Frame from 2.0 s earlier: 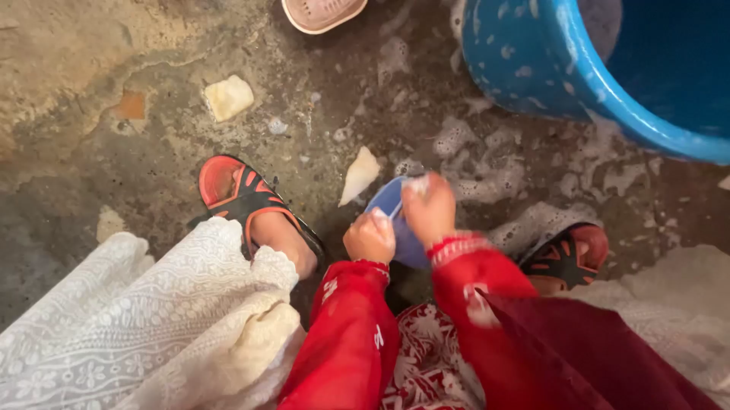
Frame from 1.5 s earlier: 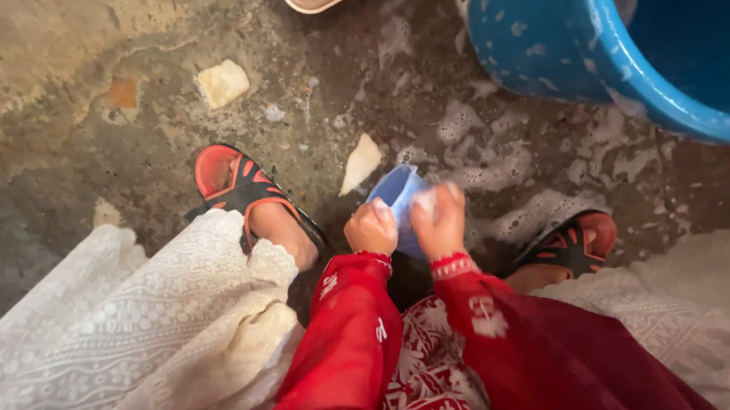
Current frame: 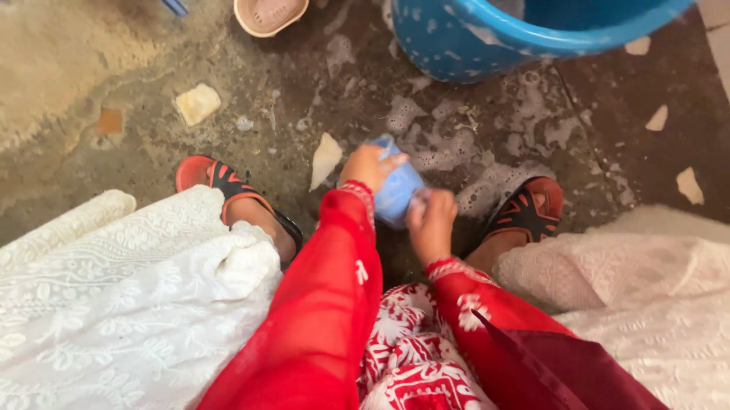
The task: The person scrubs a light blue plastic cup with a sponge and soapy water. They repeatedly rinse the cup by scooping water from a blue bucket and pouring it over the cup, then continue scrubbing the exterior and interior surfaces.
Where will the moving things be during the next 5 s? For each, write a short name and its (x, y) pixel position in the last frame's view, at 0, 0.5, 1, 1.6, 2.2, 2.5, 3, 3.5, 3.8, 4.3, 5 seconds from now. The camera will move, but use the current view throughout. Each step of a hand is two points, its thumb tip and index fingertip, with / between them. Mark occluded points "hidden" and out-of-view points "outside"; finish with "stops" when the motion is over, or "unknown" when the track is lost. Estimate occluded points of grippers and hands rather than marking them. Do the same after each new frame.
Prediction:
light blue plastic cup with plain handle: (396, 186) (411, 168) (375, 169) (361, 178) (364, 177) (365, 181) (383, 191) (395, 181) (386, 152) (433, 152) (399, 162)
small soapy yellow-brown sponge: (416, 205) (426, 186) (436, 165) (389, 171) (392, 202) (385, 184) (416, 185) (416, 158) (428, 197) (483, 176) hidden
left hand: (406, 154)/(383, 152) (348, 135)/(371, 137) (356, 138)/(342, 160) (358, 142)/(341, 167) (361, 141)/(342, 163) (360, 142)/(341, 163) (377, 142)/(352, 165) (379, 116)/(364, 150) (327, 102)/(333, 133) (406, 160)/(410, 147) (386, 200)/(386, 175)
right hand: (416, 205)/(421, 196) (462, 153)/(433, 148) (434, 166)/(435, 164) (389, 173)/(393, 173) (397, 202)/(390, 197) (389, 187)/(381, 185) (417, 192)/(409, 183) (417, 165)/(413, 155) (431, 196)/(425, 187) (498, 145)/(488, 138) (413, 185)/(416, 183)

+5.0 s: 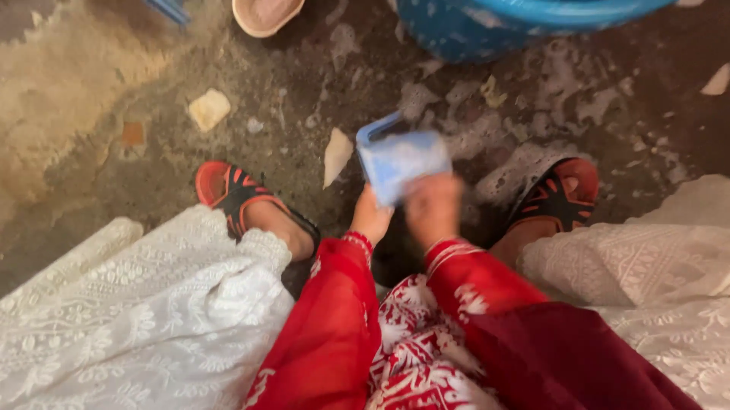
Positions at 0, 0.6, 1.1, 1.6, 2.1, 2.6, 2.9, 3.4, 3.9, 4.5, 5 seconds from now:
light blue plastic cup with plain handle: (403, 163) (391, 159) (404, 155) (405, 158) (406, 177) (411, 178) (399, 173) (414, 172) (399, 179) (396, 177) (395, 169)
small soapy yellow-brown sponge: hidden hidden (384, 188) (410, 180) (435, 173) (461, 165) (433, 175) (381, 194) (388, 127) hidden hidden
left hand: (390, 203)/(389, 177) (394, 208)/(396, 179) (388, 181)/(394, 174) (394, 202)/(395, 180) (388, 210)/(386, 209) (386, 210)/(386, 204) (389, 206)/(389, 204) (393, 195)/(392, 197) (387, 208)/(388, 197) (388, 206)/(387, 202) (385, 202)/(387, 195)
right hand: (413, 189)/(415, 187) (431, 169)/(431, 159) (390, 194)/(387, 186) (400, 176)/(397, 172) (431, 164)/(434, 160) (456, 164)/(462, 150) (414, 181)/(415, 165) (386, 192)/(385, 181) (385, 133)/(389, 121) (383, 132)/(389, 116) (390, 164)/(395, 150)

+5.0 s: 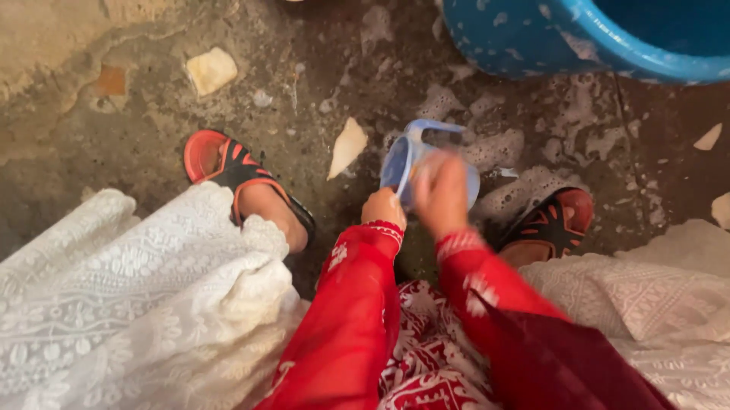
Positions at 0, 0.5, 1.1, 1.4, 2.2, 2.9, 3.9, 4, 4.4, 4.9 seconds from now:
light blue plastic cup with plain handle: (413, 169) (422, 182) (425, 182) (401, 190) (407, 181) (404, 186) (418, 203) (409, 223) (400, 235) (408, 223)
small soapy yellow-brown sponge: hidden hidden (453, 188) (416, 194) (421, 190) hidden (446, 161) (424, 182) (414, 180) (422, 175)
left hand: (398, 202)/(399, 194) (389, 198)/(392, 191) (412, 178)/(408, 165) (400, 182)/(382, 202) (397, 184)/(387, 202) (394, 185)/(385, 204) (406, 177)/(397, 184) (401, 182)/(392, 192) (409, 185)/(399, 192) (401, 176)/(391, 185)
right hand: (422, 168)/(431, 155) (459, 177)/(463, 174) (447, 188)/(460, 181) (416, 197)/(419, 184) (416, 195)/(424, 184) (414, 171)/(419, 157) (445, 154)/(454, 149) (420, 180)/(426, 172) (417, 179)/(416, 173) (420, 169)/(423, 163)

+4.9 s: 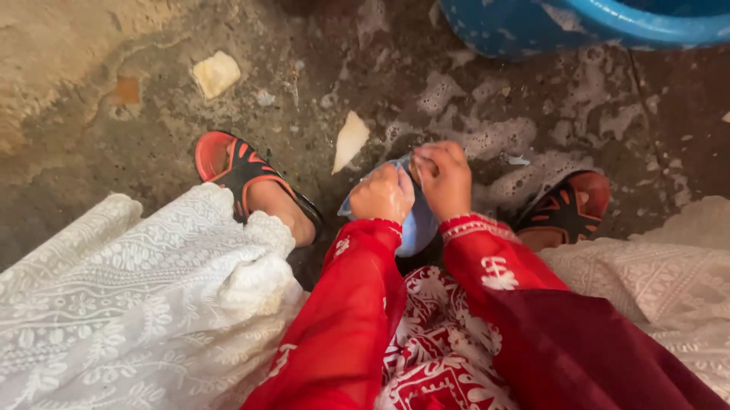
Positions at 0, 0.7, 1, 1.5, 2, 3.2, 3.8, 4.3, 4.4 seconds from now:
light blue plastic cup with plain handle: (411, 214) (399, 214) (404, 221) (408, 223) (404, 225) (418, 168) (408, 132) (380, 154) (391, 161)
small soapy yellow-brown sponge: (421, 166) (413, 160) (414, 166) (420, 170) (415, 172) (454, 204) (460, 202) stops
left hand: (401, 168)/(392, 177) (407, 171)/(396, 179) (407, 175)/(396, 184) (409, 176)/(397, 186) (409, 177)/(395, 186) (427, 208)/(432, 190) (377, 146)/(396, 136) (388, 188)/(380, 203) (405, 197)/(381, 190)
right hand: (419, 160)/(421, 154) (413, 163)/(414, 155) (421, 163)/(419, 157) (429, 165)/(426, 160) (420, 167)/(418, 164) (455, 202)/(450, 195) (478, 206)/(477, 204) (477, 188)/(466, 185) (467, 189)/(466, 190)

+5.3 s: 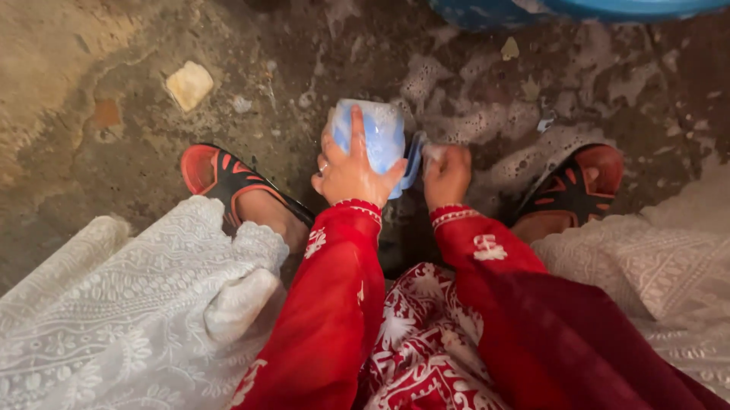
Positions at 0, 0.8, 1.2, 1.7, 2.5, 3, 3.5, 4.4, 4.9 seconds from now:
light blue plastic cup with plain handle: (371, 139) (370, 144) (369, 144) (369, 144) (371, 146) (372, 145) (378, 137) outside (393, 55)
small soapy yellow-brown sponge: (432, 154) (418, 182) (412, 186) (416, 184) (411, 182) (414, 136) hidden hidden hidden
left hand: (403, 170)/(356, 112) (400, 169)/(352, 112) (399, 167)/(351, 111) (399, 168)/(352, 112) (397, 158)/(355, 111) (395, 155)/(358, 114) (391, 138)/(350, 108) (383, 30)/(398, 1) (333, 51)/(356, 40)
right hand: (435, 159)/(434, 154) (421, 189)/(423, 183) (417, 192)/(416, 183) (422, 183)/(419, 178) (415, 185)/(410, 175) (417, 146)/(418, 133) (405, 180)/(405, 166) (482, 111)/(492, 94) (426, 192)/(428, 173)

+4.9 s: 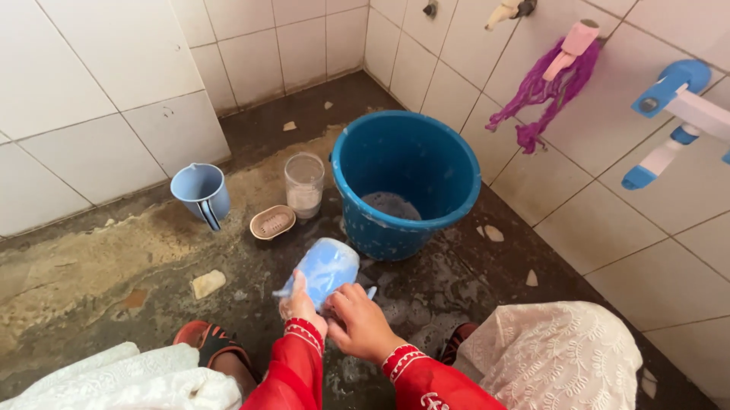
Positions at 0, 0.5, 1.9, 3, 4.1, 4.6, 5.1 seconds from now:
light blue plastic cup with plain handle: (324, 273) (343, 283) (343, 273) (337, 373) (345, 366) (354, 336) (339, 347)
small soapy yellow-brown sponge: hidden (370, 267) (367, 296) (354, 339) (365, 352) (378, 322) (375, 357)
left hand: (295, 268)/(308, 268) (303, 292)/(325, 287) (305, 299)/(333, 278) (302, 346)/(304, 367) (312, 333)/(312, 356) (349, 294)/(336, 318) (332, 313)/(321, 329)
right hand: (331, 322)/(330, 308) (371, 261)/(374, 260) (372, 287)/(375, 283) (355, 345)/(354, 335) (367, 348)/(370, 345) (379, 316)/(379, 314) (374, 353)/(374, 344)

